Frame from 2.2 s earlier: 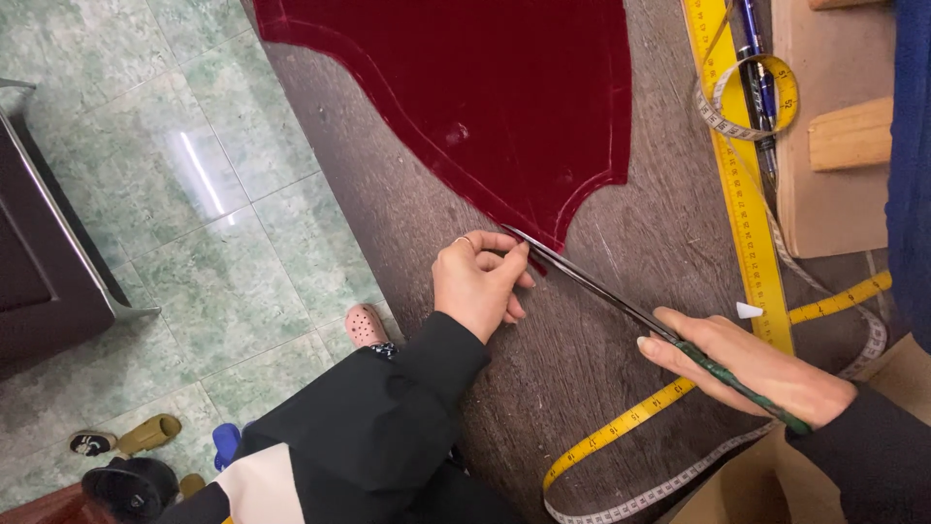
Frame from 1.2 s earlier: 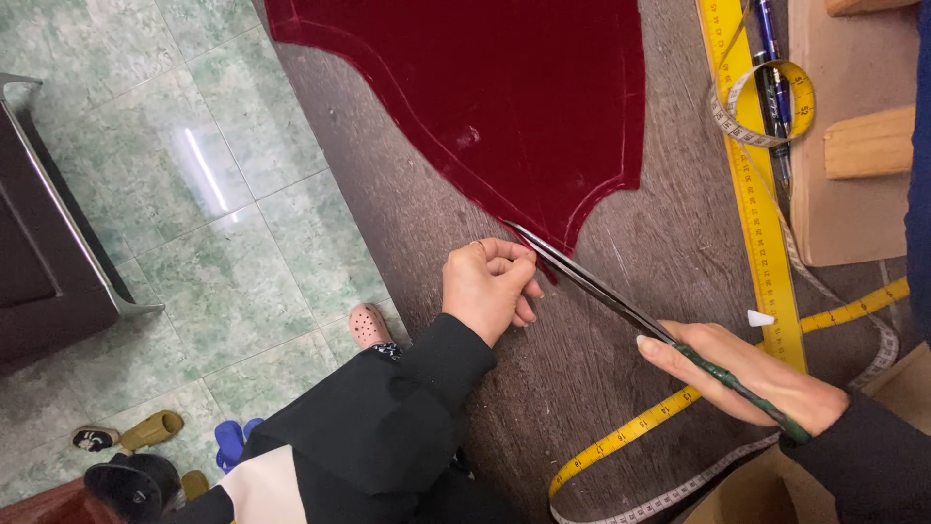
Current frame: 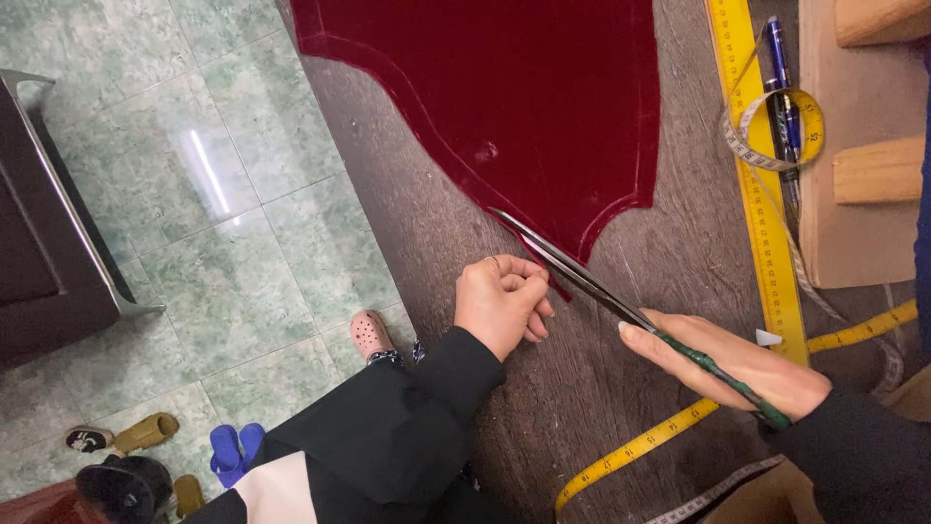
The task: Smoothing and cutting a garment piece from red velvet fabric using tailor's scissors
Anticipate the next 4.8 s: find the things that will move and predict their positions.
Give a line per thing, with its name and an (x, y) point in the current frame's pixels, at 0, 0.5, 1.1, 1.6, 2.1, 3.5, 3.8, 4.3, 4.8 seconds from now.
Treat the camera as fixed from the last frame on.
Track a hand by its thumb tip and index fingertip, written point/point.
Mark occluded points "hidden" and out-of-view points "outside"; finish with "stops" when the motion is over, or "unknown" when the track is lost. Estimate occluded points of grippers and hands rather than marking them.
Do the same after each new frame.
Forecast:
tailor's scissors with green-wrapped handles: (636, 317) (628, 315) (614, 299) (608, 295) (598, 287) (589, 289) (591, 293) (584, 290) (580, 287)
long thin red velvet strip: (550, 278) (545, 278) (542, 268) (537, 264) (534, 259) (518, 256) (517, 257) (523, 258) (528, 263)
left hand: (545, 276)/(547, 284) (542, 278)/(544, 283) (542, 278)/(545, 283) (544, 280)/(546, 286) (544, 287)/(549, 286) (472, 209)/(472, 222) (473, 212)/(475, 223) (473, 217)/(477, 228) (476, 219)/(481, 228)
right hand: (637, 356)/(615, 324) (615, 333)/(654, 351) (608, 328)/(598, 322) (590, 316)/(630, 340) (583, 292)/(610, 341) (575, 309)/(616, 329) (576, 308)/(609, 335) (574, 316)/(588, 327) (575, 304)/(552, 305)

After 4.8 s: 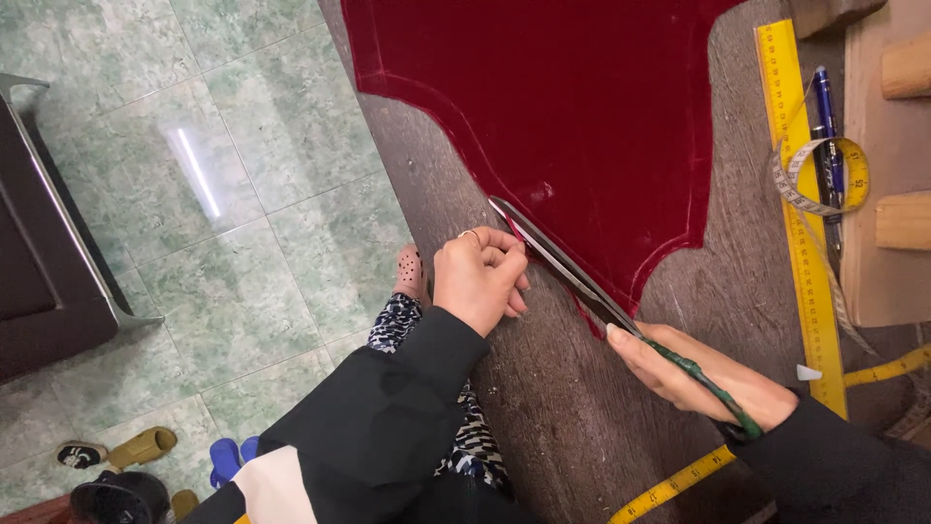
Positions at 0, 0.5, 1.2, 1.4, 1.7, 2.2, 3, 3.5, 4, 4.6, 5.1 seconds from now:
tailor's scissors with green-wrapped handles: (623, 319) (618, 316) (613, 316) (608, 314) (596, 308) (586, 309) (567, 299) (559, 299) (568, 306) (555, 285) (552, 284)
long thin red velvet strip: (573, 295) (573, 294) (516, 258) (514, 259) (511, 255) (509, 252) (507, 248) stops
left hand: (521, 251)/(524, 259) (519, 249)/(521, 256) (495, 232)/(489, 243) (491, 211)/(480, 217) (481, 215)/(484, 224) (479, 222)/(481, 230) (466, 200)/(470, 209) (462, 199)/(467, 211) (466, 185)/(448, 180) (461, 186)/(460, 192) (461, 168)/(451, 172)
right hand: (619, 337)/(593, 335) (599, 326)/(634, 372) (594, 322)/(615, 368) (587, 321)/(619, 360) (577, 318)/(613, 351) (567, 318)/(616, 355) (547, 311)/(581, 346) (542, 312)/(559, 341) (543, 313)/(582, 348) (535, 293)/(551, 343) (532, 292)/(539, 333)

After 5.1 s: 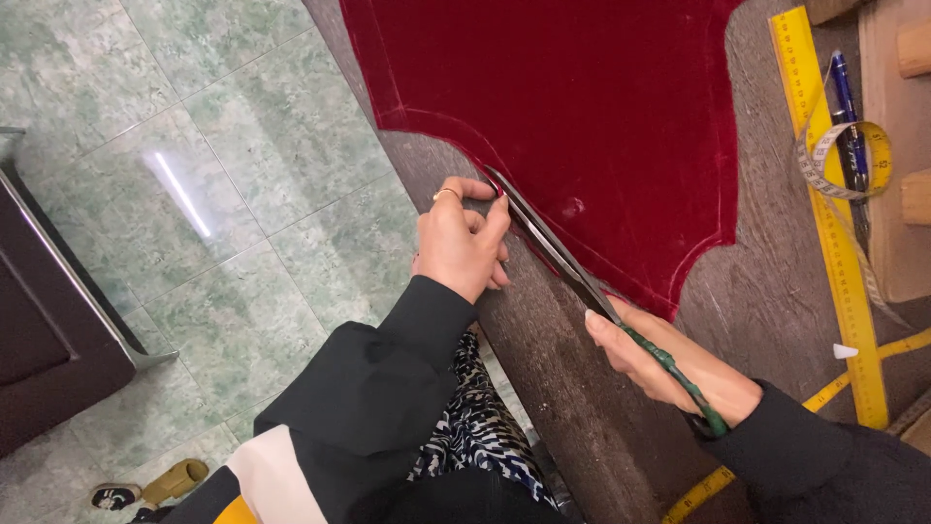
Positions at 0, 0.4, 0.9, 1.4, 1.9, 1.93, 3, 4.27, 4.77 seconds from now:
tailor's scissors with green-wrapped handles: (604, 304) (606, 303) (601, 301) (609, 305) (596, 282) (596, 282) (617, 260) (625, 240) (624, 203)
left hand: (504, 203)/(491, 205) (498, 204)/(497, 212) (495, 201)/(495, 208) (496, 203)/(497, 211) (497, 205)/(497, 212) (497, 205)/(497, 212) (499, 204)/(498, 217) (476, 167)/(478, 182) (477, 169)/(480, 193)
right hand: (586, 315)/(595, 353) (589, 312)/(594, 356) (584, 308)/(606, 365) (592, 320)/(622, 356) (579, 286)/(594, 337) (579, 285)/(592, 335) (596, 279)/(638, 305) (611, 264)/(652, 287) (662, 226)/(622, 249)

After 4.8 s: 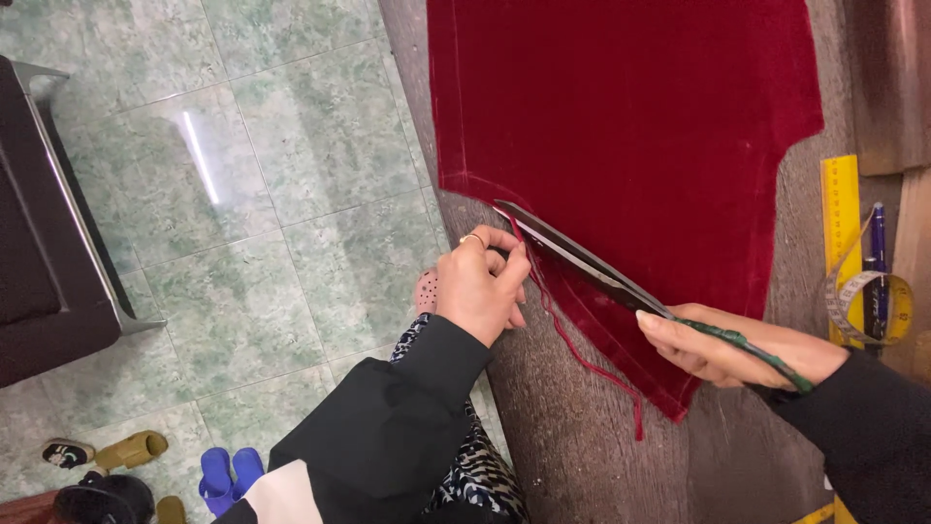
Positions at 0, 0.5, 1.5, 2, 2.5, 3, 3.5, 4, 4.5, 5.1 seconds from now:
tailor's scissors with green-wrapped handles: (653, 304) (657, 297) (727, 372) (762, 467) (706, 454) (503, 398) (459, 331) (453, 313) (452, 316) (461, 329)
long thin red velvet strip: (569, 345) (567, 344) (607, 373) (628, 412) (647, 447) stops
left hand: (524, 248)/(521, 271) (522, 249)/(520, 262) (547, 357)/(535, 346) (629, 452)/(631, 442) (568, 387)/(584, 363) (395, 117)/(399, 130) (430, 143)/(428, 167) (434, 162)/(433, 174) stops
right hand: (686, 337)/(642, 346) (718, 306)/(654, 324) (727, 399)/(712, 413) outside/(740, 482) (668, 477)/(671, 497) (519, 395)/(460, 429) (448, 340)/(421, 370) (432, 315)/(439, 272) (430, 317)/(432, 281) (441, 334)/(452, 374)

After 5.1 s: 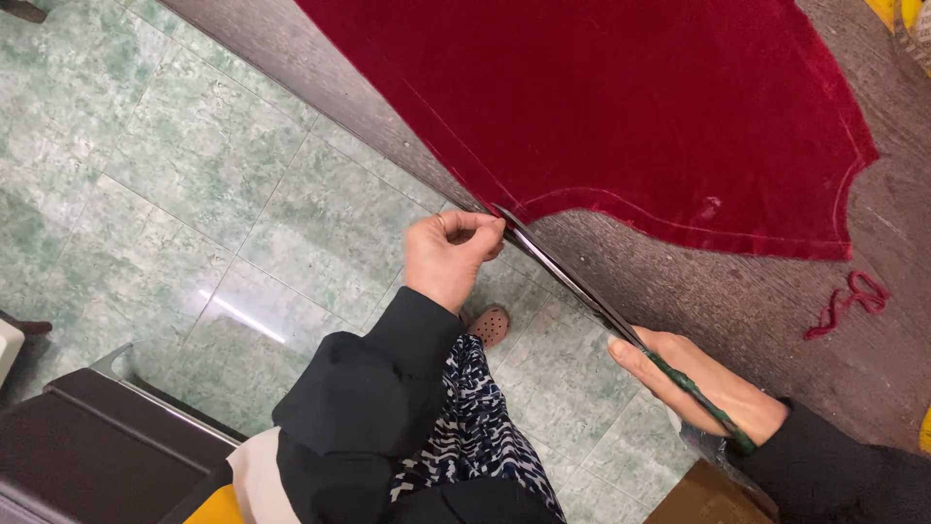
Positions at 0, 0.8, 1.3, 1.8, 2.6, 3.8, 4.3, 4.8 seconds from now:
tailor's scissors with green-wrapped handles: (623, 329) (621, 328) (609, 320) (620, 324) (593, 293) (580, 277) (579, 277) (564, 259)
short red velvet sliver: hidden hidden hidden (491, 213) (495, 218) (466, 187) (456, 177) (455, 176)
left hand: (499, 223)/(500, 230) (499, 228)/(499, 232) (501, 230)/(500, 233) (501, 231)/(500, 234) (503, 232)/(501, 235) (469, 198)/(469, 207) (461, 188)/(451, 191) (458, 194)/(459, 200)
right hand: (612, 346)/(646, 369) (609, 348)/(633, 370) (596, 335)/(626, 360) (602, 344)/(635, 366) (575, 312)/(618, 337) (559, 292)/(610, 321) (560, 295)/(621, 302) (542, 281)/(593, 303)

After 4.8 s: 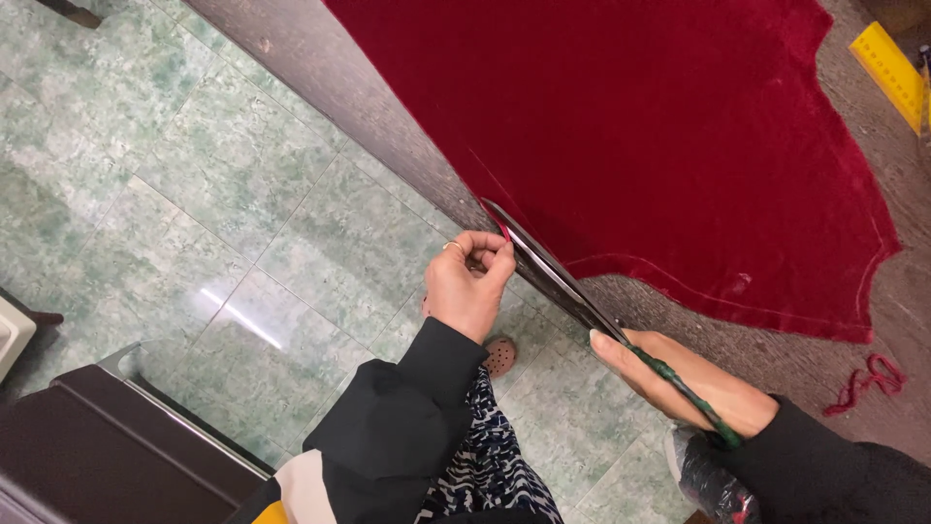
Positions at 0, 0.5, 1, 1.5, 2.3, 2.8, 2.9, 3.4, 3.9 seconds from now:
tailor's scissors with green-wrapped handles: (608, 326) (607, 323) (594, 313) (584, 297) (574, 287) (701, 338) (712, 357) (628, 330) (623, 348)
short red velvet sliver: (505, 233) (501, 230) (501, 229) (500, 228) (489, 223) (471, 216) (459, 203) (441, 173) (424, 191)
left hand: (506, 250)/(506, 255) (508, 248)/(506, 253) (506, 251)/(504, 250) (507, 254)/(505, 251) (505, 255)/(504, 250) (482, 245)/(479, 250) (465, 228)/(462, 237) (423, 178)/(417, 175) (445, 179)/(451, 177)
right hand: (586, 345)/(634, 371) (581, 340)/(634, 371) (569, 320)/(606, 369) (561, 304)/(596, 353) (553, 297)/(588, 343) (686, 366)/(713, 410) (706, 396)/(707, 426) (606, 355)/(634, 376) (623, 351)/(615, 394)

